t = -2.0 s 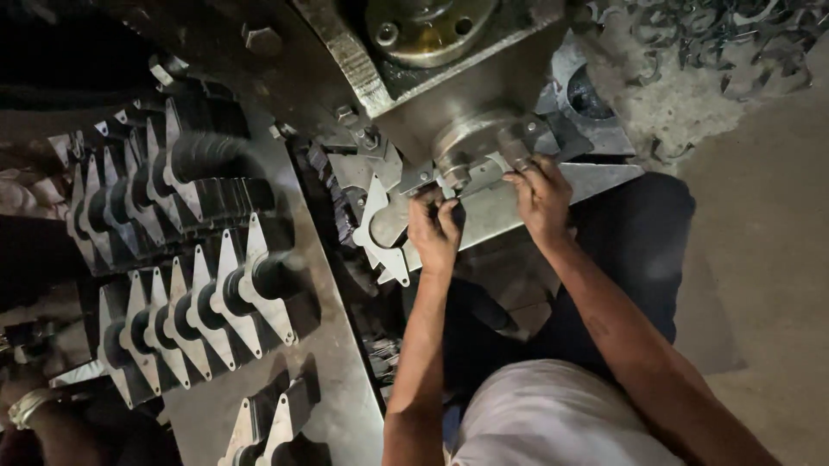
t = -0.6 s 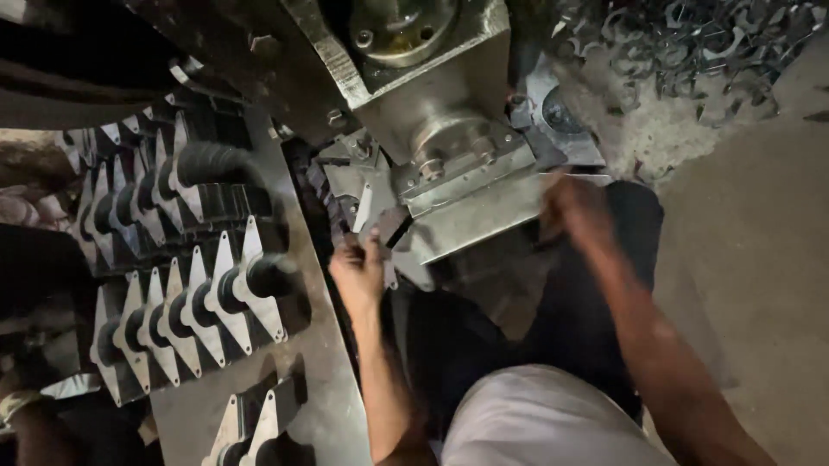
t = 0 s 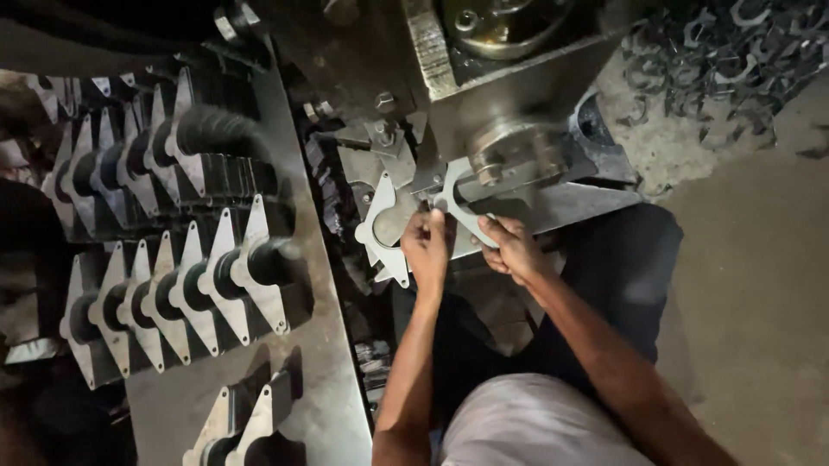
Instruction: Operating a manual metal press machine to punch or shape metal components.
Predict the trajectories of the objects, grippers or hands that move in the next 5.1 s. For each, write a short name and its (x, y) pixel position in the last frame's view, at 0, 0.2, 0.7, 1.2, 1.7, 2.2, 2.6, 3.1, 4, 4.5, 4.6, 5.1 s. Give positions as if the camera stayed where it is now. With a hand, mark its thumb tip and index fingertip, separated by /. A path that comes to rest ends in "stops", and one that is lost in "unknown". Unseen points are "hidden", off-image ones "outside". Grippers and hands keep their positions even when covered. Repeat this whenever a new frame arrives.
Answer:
flat curved metal bracket: (449, 203) (447, 199) (462, 220) (459, 196) (484, 178) (515, 169) (512, 173) (476, 164) (487, 180) (494, 172) (551, 172) hidden
flat curved metal bracket: (369, 234) (369, 234) (369, 234) (369, 234) (369, 234) (369, 234) (369, 234) (369, 234) (369, 234) (357, 215) (354, 209) (444, 217)
left hand: (437, 209)/(442, 227) (445, 221)/(443, 232) (452, 230)/(437, 213) (443, 190)/(443, 197) (449, 220)/(452, 217) (464, 224)/(467, 217) (480, 189)/(496, 163) (451, 205)/(431, 191) (451, 200)/(443, 200) (355, 214)/(341, 233) (352, 211)/(341, 228) (440, 216)/(443, 227)
right hand: (484, 215)/(475, 234) (482, 214)/(476, 236) (499, 198)/(474, 224) (481, 226)/(466, 232) (479, 217)/(470, 203) (490, 210)/(486, 181) (508, 202)/(520, 180) (507, 194)/(506, 174) (522, 179)/(524, 163) (512, 176)/(521, 159) (565, 156)/(562, 143) (479, 236)/(466, 248)

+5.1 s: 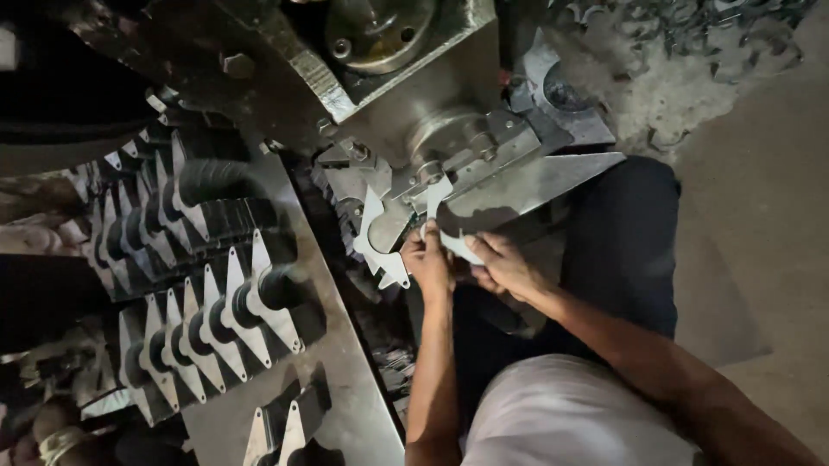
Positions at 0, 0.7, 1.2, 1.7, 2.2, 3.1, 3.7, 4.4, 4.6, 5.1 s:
flat curved metal bracket: (434, 227) (433, 213) (448, 212) (488, 187) (486, 170) (477, 173) (491, 194) (497, 187) (505, 172) hidden
flat curved metal bracket: (365, 242) (365, 242) (365, 242) (365, 242) (365, 242) (365, 242) (365, 242) (365, 242) (388, 240) (387, 264)
left hand: (430, 227)/(435, 237) (449, 236)/(444, 240) (423, 226)/(418, 205) (459, 230)/(460, 218) (464, 232)/(465, 223) (473, 207)/(462, 196) (459, 219)/(455, 221) (447, 223)/(436, 225) (381, 243)/(376, 252) (398, 255)/(397, 262)
right hand: (469, 239)/(461, 252) (462, 209)/(460, 230) (492, 201)/(477, 196) (478, 232)/(470, 223) (479, 219)/(466, 213) (510, 202)/(517, 173) (527, 186)/(523, 180) (523, 185)/(531, 170) (518, 180)/(530, 172) (569, 185)/(556, 199)

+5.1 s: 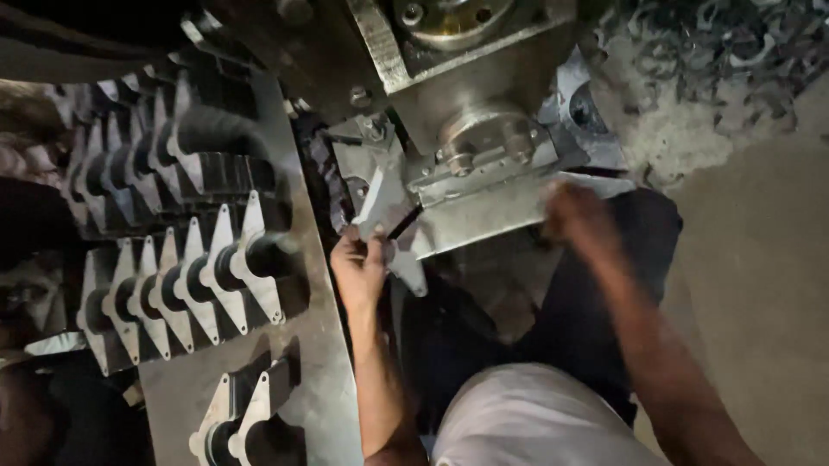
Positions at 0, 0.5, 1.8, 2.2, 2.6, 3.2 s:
flat curved metal bracket: (373, 230) (445, 204) (465, 191) (515, 163) (515, 159) (521, 158)
left hand: (385, 226)/(382, 233) (451, 215)/(456, 229) (453, 214)/(457, 200) (462, 225)/(466, 215) (465, 225)/(465, 212) (499, 190)/(500, 159)
right hand: (566, 187)/(551, 200) (487, 222)/(479, 236) (504, 226)/(486, 236) (490, 213)/(478, 207) (487, 217)/(470, 203) (512, 194)/(526, 173)

